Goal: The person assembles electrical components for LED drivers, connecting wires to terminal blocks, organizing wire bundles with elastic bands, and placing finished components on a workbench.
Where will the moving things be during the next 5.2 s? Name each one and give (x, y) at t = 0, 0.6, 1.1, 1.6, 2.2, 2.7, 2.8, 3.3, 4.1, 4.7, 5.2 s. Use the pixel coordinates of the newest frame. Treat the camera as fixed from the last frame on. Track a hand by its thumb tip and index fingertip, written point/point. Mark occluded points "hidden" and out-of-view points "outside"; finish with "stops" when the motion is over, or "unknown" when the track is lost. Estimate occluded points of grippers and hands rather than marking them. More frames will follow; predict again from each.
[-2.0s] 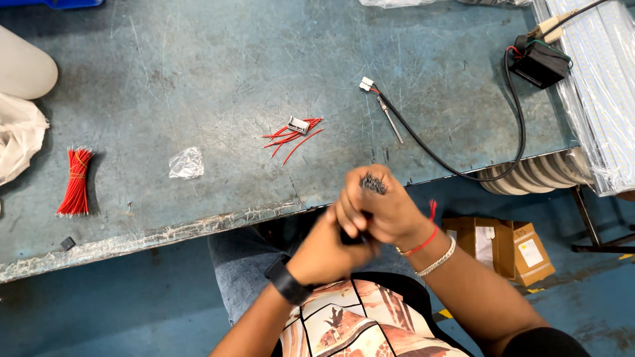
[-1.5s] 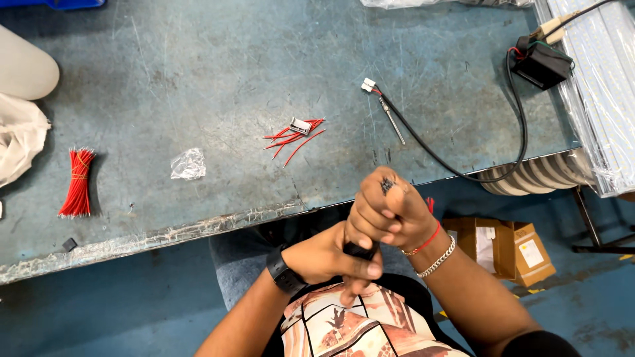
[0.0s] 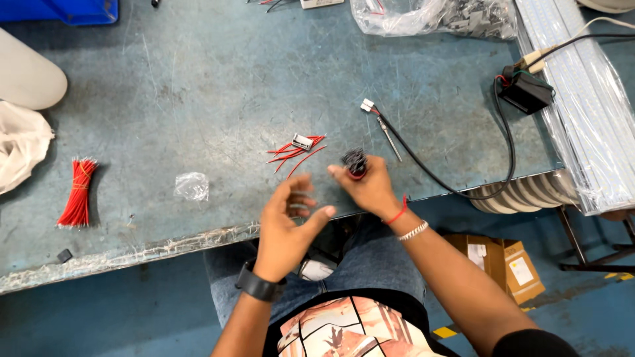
black wire bundle with red band: (355, 167) (343, 189) (359, 199) (342, 186) (402, 85) (410, 90) stops
thick red wire bundle: (79, 192) (79, 192) (79, 192) (79, 192) (79, 192) (70, 175) (59, 169) (200, 236) (181, 184) (249, 213) (302, 223)
small grey terminal block: (303, 142) (303, 142) (303, 142) (303, 142) (303, 142) (311, 136) (341, 124) (351, 150) hidden hidden hidden
green rubber band: (80, 185) (80, 185) (80, 185) (80, 185) hidden hidden hidden hidden (180, 179) (246, 197) (306, 217)
left hand: (327, 212)/(305, 177) (312, 194)/(316, 191) (334, 206)/(335, 198) (293, 207)/(285, 187) (97, 211)/(80, 204) (81, 172)/(65, 170) (80, 166)/(64, 169) (204, 222)/(190, 219) (199, 172)/(192, 170) (254, 211)/(258, 191) (307, 235)/(299, 204)
right hand: (330, 175)/(342, 180) (345, 221)/(339, 174) (365, 178)/(364, 194) (347, 174)/(341, 175) (373, 122)/(372, 103) (323, 139)/(306, 129) (342, 134)/(329, 121) (352, 159)/(347, 146) (342, 181)/(337, 161) (324, 249)/(319, 236) (313, 220)/(313, 213)

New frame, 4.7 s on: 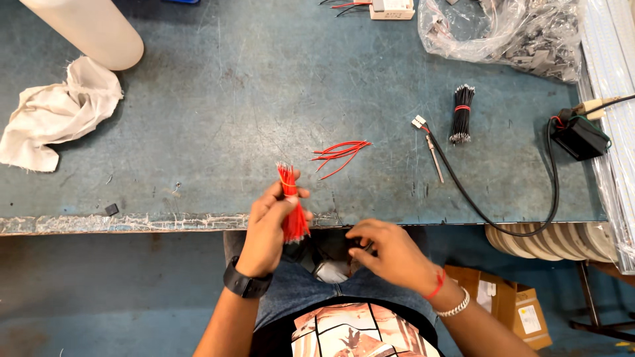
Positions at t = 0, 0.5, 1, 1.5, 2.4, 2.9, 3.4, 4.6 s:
thick red wire bundle: (292, 202) (341, 221) (346, 222) (316, 219) (278, 201) (304, 189) (307, 187) (320, 160)
small bunch of loose red wires: (341, 154) (341, 154) (341, 154) (341, 154) (334, 166) (333, 160) (333, 161) (337, 151)
green rubber band: (289, 186) (345, 215) (391, 184) (472, 148) hidden hidden (382, 153) (382, 153)
left hand: (297, 201)/(303, 182) (344, 233)/(341, 202) (349, 230)/(355, 209) (320, 227)/(332, 214) (283, 181)/(284, 188) (313, 165)/(320, 172) (321, 164)/(326, 172) (334, 150)/(334, 158)
right hand: (354, 251)/(350, 237) (354, 220)/(355, 213) (418, 166)/(419, 171) (471, 151)/(465, 152) (341, 167)/(346, 161) (341, 166)/(348, 160) (344, 168)/(346, 159) (340, 164)/(332, 159)

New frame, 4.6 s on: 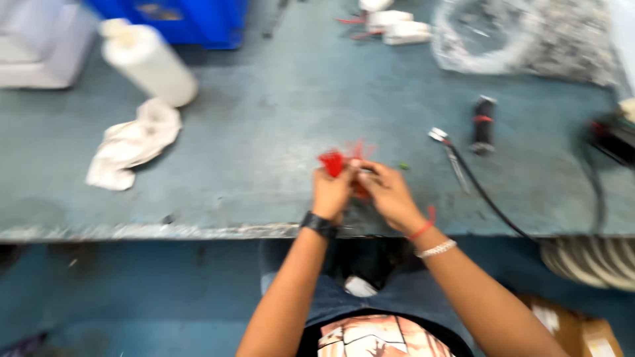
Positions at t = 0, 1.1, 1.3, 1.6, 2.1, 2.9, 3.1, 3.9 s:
thick red wire bundle: (342, 173) (326, 157) (313, 161) (319, 162) (367, 180) (394, 178) (392, 189) (398, 185)
small bunch of loose red wires: (358, 164) (329, 150) (316, 153) (322, 156) (368, 179) (390, 178) (388, 189) (392, 185)
left hand: (355, 163)/(355, 170) (341, 151)/(331, 147) (333, 149)/(325, 154) (336, 151)/(327, 158) (372, 182)/(368, 172) (343, 168)/(369, 158) (345, 161)/(373, 158) (346, 158)/(380, 153)
right hand: (361, 175)/(353, 172) (372, 194)/(370, 187) (368, 197)/(365, 190) (368, 195)/(366, 188) (343, 179)/(341, 163) (410, 144)/(398, 172) (406, 158)/(395, 186) (415, 153)/(402, 187)

